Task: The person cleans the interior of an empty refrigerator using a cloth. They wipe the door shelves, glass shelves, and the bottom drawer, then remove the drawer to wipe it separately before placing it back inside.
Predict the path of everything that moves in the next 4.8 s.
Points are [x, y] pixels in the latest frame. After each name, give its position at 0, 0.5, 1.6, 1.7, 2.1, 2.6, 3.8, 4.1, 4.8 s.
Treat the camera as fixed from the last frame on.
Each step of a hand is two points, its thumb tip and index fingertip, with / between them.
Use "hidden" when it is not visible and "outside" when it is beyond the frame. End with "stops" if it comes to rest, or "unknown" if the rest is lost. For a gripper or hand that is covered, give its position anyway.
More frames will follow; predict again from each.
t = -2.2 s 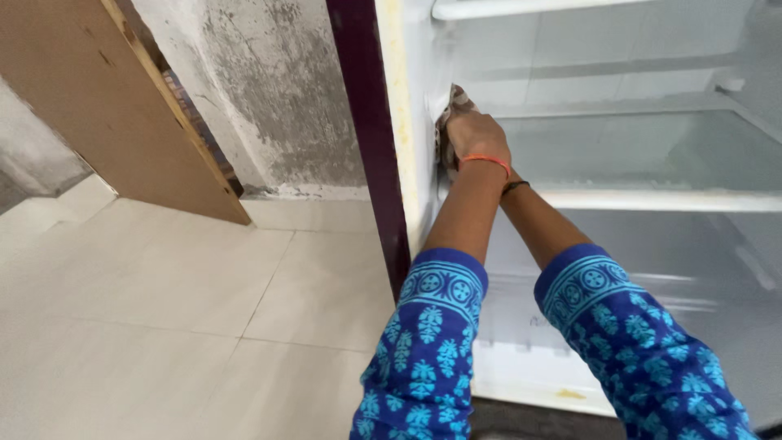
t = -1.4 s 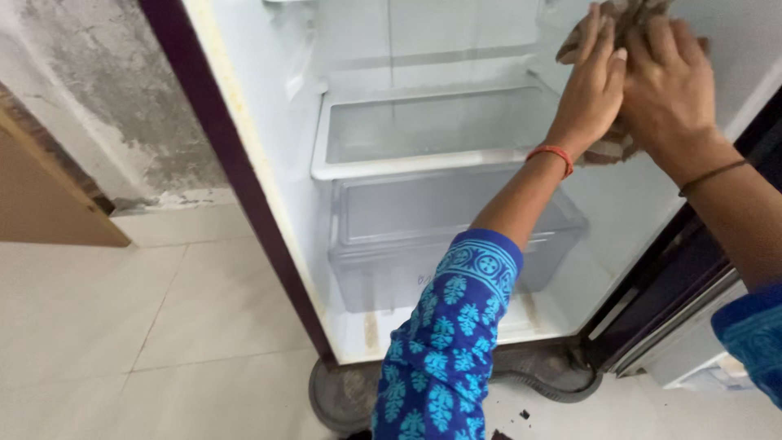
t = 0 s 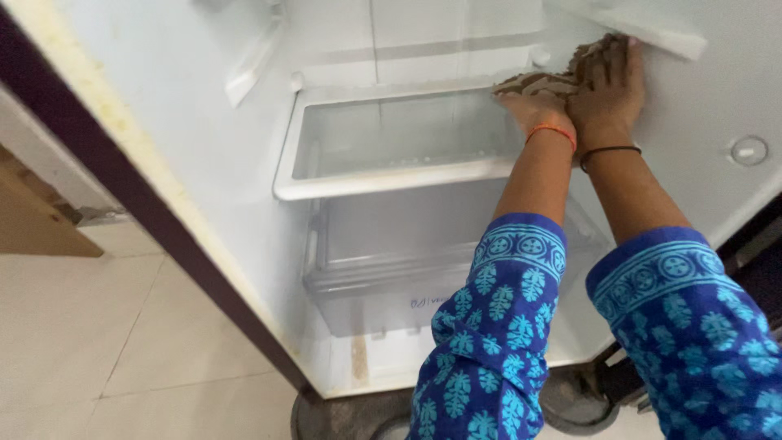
brown and beige zigzag cloth: [567, 76] [513, 162] [530, 127] [529, 138] [405, 175] [373, 127] [547, 131] [418, 153] [372, 188]
left hand: [557, 118]/[541, 97] [489, 150]/[474, 138] [545, 127]/[547, 106] [545, 135]/[544, 109] [403, 158]/[382, 145] [366, 121]/[347, 108] [549, 152]/[558, 118] [405, 160]/[414, 131] [366, 230]/[361, 189]
right hand: [581, 103]/[601, 58] [520, 147]/[529, 134] [549, 117]/[547, 100] [551, 124]/[553, 99] [411, 154]/[405, 133] [361, 123]/[354, 110] [570, 127]/[573, 124] [434, 167]/[442, 147] [417, 226]/[396, 197]

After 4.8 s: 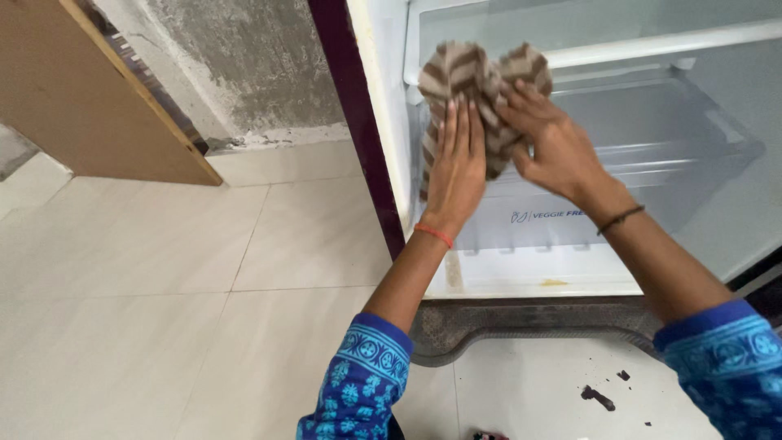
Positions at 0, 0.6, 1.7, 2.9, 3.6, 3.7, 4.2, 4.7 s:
brown and beige zigzag cloth: [479, 108] [539, 123] [496, 181] [639, 141] [481, 167] [493, 163] [482, 114] [559, 96]
left hand: [467, 151]/[469, 108] [540, 121]/[526, 105] [490, 171]/[473, 151] [649, 146]/[639, 118] [483, 163]/[462, 143] [493, 153]/[477, 133] [482, 92]/[466, 76] [561, 88]/[557, 93]
right hand: [521, 144]/[501, 117] [538, 121]/[538, 106] [497, 168]/[493, 147] [662, 141]/[673, 127] [489, 156]/[487, 136] [500, 147]/[497, 128] [483, 91]/[481, 81] [577, 90]/[576, 78]

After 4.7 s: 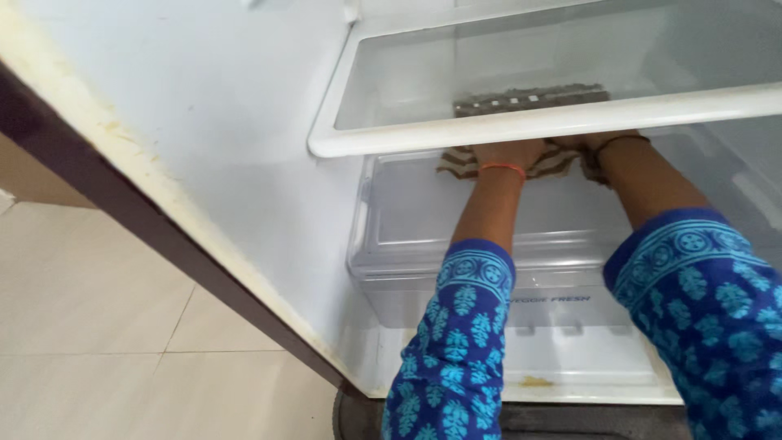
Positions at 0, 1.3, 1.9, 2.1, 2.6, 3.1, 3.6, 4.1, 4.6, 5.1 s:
brown and beige zigzag cloth: [532, 132] [406, 227] [481, 267] [499, 267] [324, 283] [357, 366] [497, 369] [488, 364] [466, 364] [446, 378]
left hand: [531, 124]/[528, 128] [396, 237]/[373, 212] [477, 296]/[476, 250] [492, 300]/[492, 253] [324, 307]/[298, 257] [367, 395]/[364, 373] [507, 400]/[511, 359] [477, 394]/[473, 350] [454, 409]/[456, 364] [463, 407]/[446, 368]
right hand: [553, 125]/[554, 107] [391, 212]/[398, 183] [491, 269]/[495, 233] [506, 281]/[535, 239] [301, 330]/[319, 278] [356, 403]/[362, 361] [511, 383]/[511, 345] [494, 387]/[492, 345] [470, 405]/[469, 351] [455, 408]/[450, 364]

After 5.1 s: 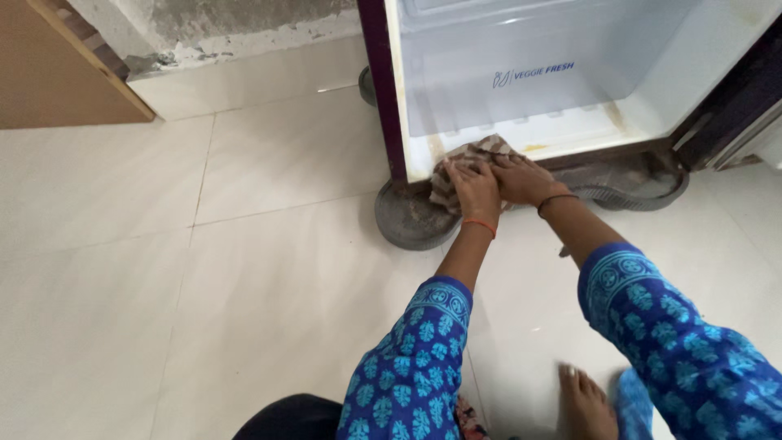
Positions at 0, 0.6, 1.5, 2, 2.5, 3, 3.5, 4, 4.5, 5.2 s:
brown and beige zigzag cloth: [474, 171] [536, 149] [435, 156] [626, 47] [621, 100] [553, 96] [524, 74] [560, 134] [642, 195] [679, 292]
clear plastic Veggie Fresh drawer: [535, 59] [535, 59] [535, 59] [535, 59] [535, 59] [535, 59] [539, 67] [522, 111] [563, 140] [697, 316]
left hand: [490, 190]/[474, 163] [565, 167]/[555, 125] [459, 179]/[436, 151] [631, 83]/[621, 40] [605, 132]/[596, 104] [540, 96]/[527, 93] [501, 65]/[505, 59] [539, 117]/[538, 117] [629, 236]/[615, 185] [641, 350]/[607, 351]
right hand: [483, 191]/[475, 162] [560, 159]/[562, 133] [453, 170]/[445, 149] [642, 73]/[636, 44] [631, 120]/[647, 89] [572, 82]/[574, 63] [552, 43]/[531, 39] [584, 85]/[568, 104] [668, 132]/[649, 136] [729, 246]/[699, 259]

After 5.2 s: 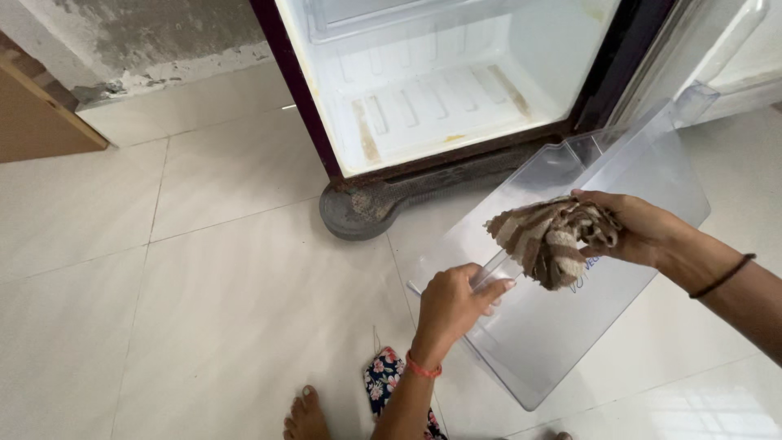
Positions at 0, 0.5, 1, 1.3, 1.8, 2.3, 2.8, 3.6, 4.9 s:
brown and beige zigzag cloth: [553, 238] [537, 216] [575, 210] [588, 216] [532, 256] [526, 251] [619, 207] [620, 213] [535, 192]
clear plastic Veggie Fresh drawer: [568, 257] [569, 247] [570, 254] [563, 250] [563, 240] [554, 242] [560, 238] stops
left hand: [510, 284]/[492, 293] [480, 225]/[470, 233] [482, 195]/[456, 211] [474, 190]/[449, 211] [466, 188]/[446, 211] [460, 191]/[442, 213] [460, 190]/[451, 200] [459, 190]/[450, 202] [438, 180]/[446, 199]
right hand: [582, 193]/[566, 209] [573, 189]/[555, 199] [597, 177]/[589, 202] [616, 167]/[600, 186] [548, 217]/[545, 223] [547, 222]/[553, 207] [574, 218]/[593, 189] [589, 211]/[601, 191] [502, 200]/[513, 176]

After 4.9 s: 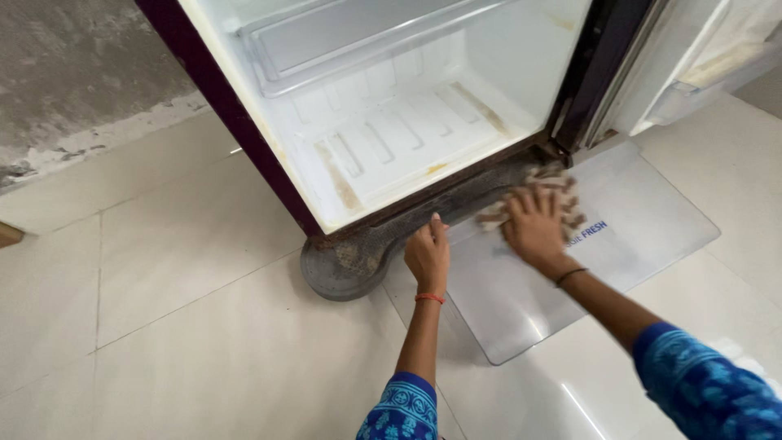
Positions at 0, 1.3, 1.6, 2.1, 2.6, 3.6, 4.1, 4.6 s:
brown and beige zigzag cloth: [535, 208] [504, 293] [506, 293] [519, 298] [526, 280] [496, 304] [623, 230] [490, 292]
clear plastic Veggie Fresh drawer: [572, 247] [566, 263] [572, 258] [577, 248] [575, 248] [574, 252] [576, 250] [569, 255]
left hand: [437, 217]/[447, 233] [437, 224]/[438, 239] [437, 225]/[439, 239] [441, 222]/[443, 239] [452, 217]/[444, 232] [459, 223]/[447, 232] [459, 225]/[450, 236] [462, 214]/[447, 249]
right hand: [503, 222]/[508, 194] [474, 320]/[475, 286] [473, 327]/[475, 295] [510, 312]/[519, 304] [498, 286]/[498, 255] [470, 317]/[478, 283] [594, 210]/[612, 192] [460, 319]/[450, 285]

